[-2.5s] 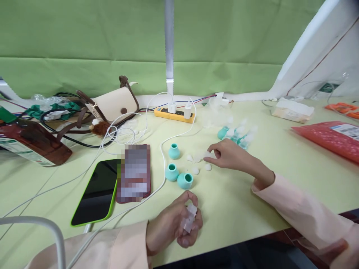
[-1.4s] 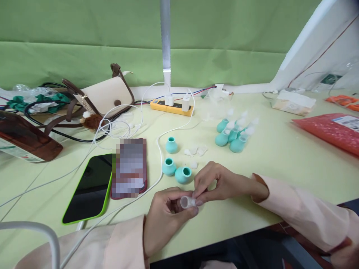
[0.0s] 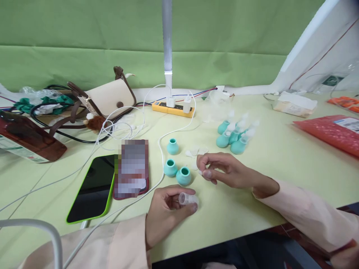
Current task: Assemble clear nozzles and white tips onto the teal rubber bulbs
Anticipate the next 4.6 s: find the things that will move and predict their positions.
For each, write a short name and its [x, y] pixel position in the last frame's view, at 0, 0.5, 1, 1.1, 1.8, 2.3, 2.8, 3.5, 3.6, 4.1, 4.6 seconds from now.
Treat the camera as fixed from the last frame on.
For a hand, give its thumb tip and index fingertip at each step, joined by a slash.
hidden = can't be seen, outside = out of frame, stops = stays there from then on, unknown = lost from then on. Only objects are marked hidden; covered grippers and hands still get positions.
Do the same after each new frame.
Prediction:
teal rubber bulb: [222, 141] [222, 141] [222, 141] [222, 141] [222, 141] [186, 232] [183, 224] [180, 221] [181, 223] [183, 234] [180, 235]
clear plastic nozzle: [188, 200] [188, 200] [197, 171] [194, 148] [183, 156] stops
clear plastic nozzle: [227, 134] [227, 134] hidden hidden hidden [197, 218] [193, 204] [179, 188] [182, 188] [185, 193] [185, 193]
white cone tip: [231, 128] [231, 128] [231, 128] [230, 131] [220, 166] [207, 210] [204, 162] stops
small white valve cap: [200, 173] [186, 156] hidden hidden hidden hidden hidden hidden hidden hidden hidden
small white valve cap: hidden hidden hidden hidden hidden hidden [195, 209] [182, 192] [183, 192] [188, 196] [189, 194]
left hand: [198, 207]/[197, 197] [195, 203]/[187, 201] [186, 196]/[189, 187] [189, 203]/[191, 195] [189, 207]/[194, 210] [206, 237]/[199, 208] [199, 216]/[198, 223] [186, 198]/[188, 190] [182, 196]/[183, 186] [186, 201]/[186, 205] [185, 196]/[185, 200]
right hand: [202, 173]/[202, 176] [190, 155]/[187, 158] [201, 175]/[197, 167] [197, 156]/[196, 150] [224, 128]/[231, 128] [194, 212]/[206, 210] [195, 153]/[210, 166] [191, 204]/[191, 188] [191, 198]/[188, 192] [196, 205]/[194, 194] [198, 199]/[193, 197]

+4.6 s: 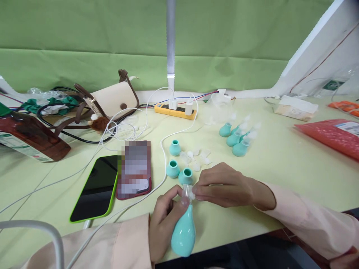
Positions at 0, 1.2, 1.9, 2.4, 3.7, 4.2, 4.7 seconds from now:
teal rubber bulb: [183, 235] [183, 235] [190, 224] [192, 223] [196, 205] [199, 200] [206, 134]
clear plastic nozzle: [187, 194] [191, 196] [193, 190] [211, 208] [198, 135] [198, 135] hidden
small white valve cap: [192, 194] [202, 182] [197, 156] hidden hidden hidden hidden
left hand: [188, 196]/[187, 201] [191, 199]/[189, 197] [197, 199]/[192, 217] [209, 226]/[204, 230] [198, 212]/[201, 195] [192, 208]/[200, 191] [191, 215]/[202, 203]
right hand: [201, 200]/[196, 197] [206, 181]/[206, 186] [202, 155]/[200, 157] [200, 217]/[219, 218] [203, 147]/[206, 145] [205, 213]/[193, 192] [206, 137]/[206, 131]

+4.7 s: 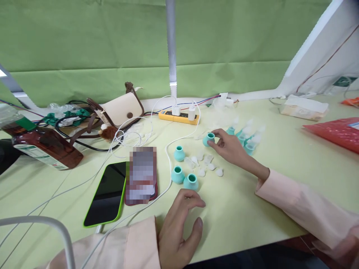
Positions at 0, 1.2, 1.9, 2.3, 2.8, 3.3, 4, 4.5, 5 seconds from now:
teal rubber bulb: hidden [238, 143] [208, 247] [203, 248] [189, 218] [193, 221] [197, 220] [207, 205] [207, 201]
clear plastic nozzle: hidden hidden [218, 243] [221, 244] [208, 211] [210, 210] [222, 201] [219, 181] [203, 183]
left hand: [197, 221]/[207, 209] [198, 223]/[210, 220] [225, 259]/[220, 235] [224, 258]/[220, 233] [209, 219]/[203, 216] [216, 229]/[206, 228] [220, 248]/[212, 222] [199, 211]/[211, 206] [196, 210]/[205, 192]
right hand: [210, 142]/[210, 136] [234, 125]/[240, 132] [213, 237]/[239, 252] [209, 193]/[239, 200] [207, 156]/[211, 157] [199, 210]/[217, 219] [213, 198]/[223, 202] [206, 170]/[216, 182] [203, 191]/[202, 181]

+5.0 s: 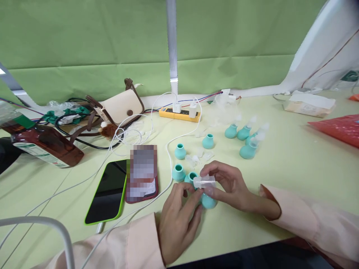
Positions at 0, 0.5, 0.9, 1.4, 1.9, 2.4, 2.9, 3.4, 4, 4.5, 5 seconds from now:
teal rubber bulb: [208, 200] [207, 201] [205, 201] [205, 201] [205, 201] [205, 201] [205, 201] [205, 201] [205, 201] [205, 201] [213, 179]
clear plastic nozzle: [204, 182] [207, 189] [198, 196] [192, 192] [189, 192] [188, 192] [188, 193] [187, 190] [187, 188] [187, 189] [194, 198]
small white valve cap: hidden hidden hidden [198, 194] [196, 194] [196, 197] [195, 197] [199, 183] [203, 167] [203, 159] hidden
left hand: [197, 208]/[207, 191] [204, 224]/[222, 211] [199, 200]/[198, 188] [193, 198]/[193, 183] [192, 196]/[192, 183] [191, 197]/[194, 185] [190, 198]/[195, 186] [189, 194]/[193, 185] [189, 191]/[190, 182] [189, 192]/[190, 183] [194, 203]/[194, 202]
right hand: [205, 190]/[204, 180] [209, 195]/[207, 187] [200, 203]/[198, 198] [202, 199]/[199, 195] [202, 196]/[199, 195] [215, 199]/[204, 203] [208, 201]/[199, 200] [202, 186]/[202, 194] [206, 167]/[205, 170] [208, 164]/[206, 163] [216, 183]/[214, 180]

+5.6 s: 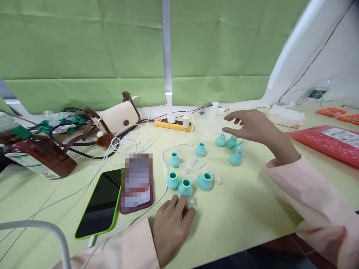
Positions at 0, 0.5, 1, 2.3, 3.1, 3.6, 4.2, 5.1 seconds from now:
teal rubber bulb: [220, 140] [219, 140] [189, 225] [174, 206] [169, 204] [172, 199] [172, 208] [171, 203]
clear plastic nozzle: hidden [221, 133] [188, 205] [187, 188] [180, 181] [177, 178] [184, 195] [187, 188]
white cone tip: [225, 127] [225, 125] [192, 186] [195, 176] [185, 169] [181, 165] [192, 183] [190, 159]
left hand: [185, 208]/[188, 218] [186, 216]/[191, 217] [181, 212]/[184, 197] [190, 201]/[186, 198] [183, 189]/[178, 191] [180, 185]/[178, 184] [186, 196]/[184, 193] [188, 197]/[185, 197]
right hand: [224, 132]/[224, 124] [224, 130]/[223, 128] [192, 197]/[186, 190] [204, 194]/[210, 204] [191, 173]/[190, 177] [204, 161]/[207, 167] [190, 174]/[193, 179] [187, 157]/[204, 163]

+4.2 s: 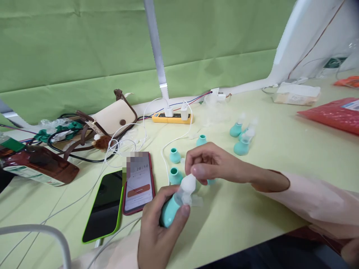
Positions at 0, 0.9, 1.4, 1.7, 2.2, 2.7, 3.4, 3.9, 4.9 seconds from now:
teal rubber bulb: [171, 211] [170, 204] [177, 214] [176, 214] [191, 223] [199, 215] [188, 192] [181, 179] [180, 175]
teal rubber bulb with nozzle and tip: [236, 130] [236, 130] [236, 130] [236, 130] [236, 130] [236, 130] [236, 130] [235, 117] [196, 228]
teal rubber bulb: [175, 176] [175, 176] [175, 176] [175, 176] [175, 176] [175, 176] [175, 176] [169, 164] [170, 167]
clear plastic nozzle: [183, 195] [187, 186] [195, 191] [192, 201] [212, 151] hidden hidden hidden hidden
white cone tip: [188, 183] [188, 155] [189, 160] [189, 160] hidden hidden hidden hidden hidden
left hand: [185, 196]/[184, 192] [188, 196]/[186, 196] [198, 209]/[192, 210] [196, 215]/[193, 211] [207, 226]/[204, 210] [204, 218]/[202, 206] [189, 194]/[190, 184] [181, 183]/[181, 169] [178, 203]/[184, 186]
right hand: [185, 174]/[192, 177] [185, 153]/[204, 157] [184, 204]/[208, 200] [187, 191]/[206, 190] [215, 155]/[223, 149] [222, 145]/[221, 139] [238, 119]/[242, 112] [239, 111]/[241, 109] [192, 196]/[184, 200]

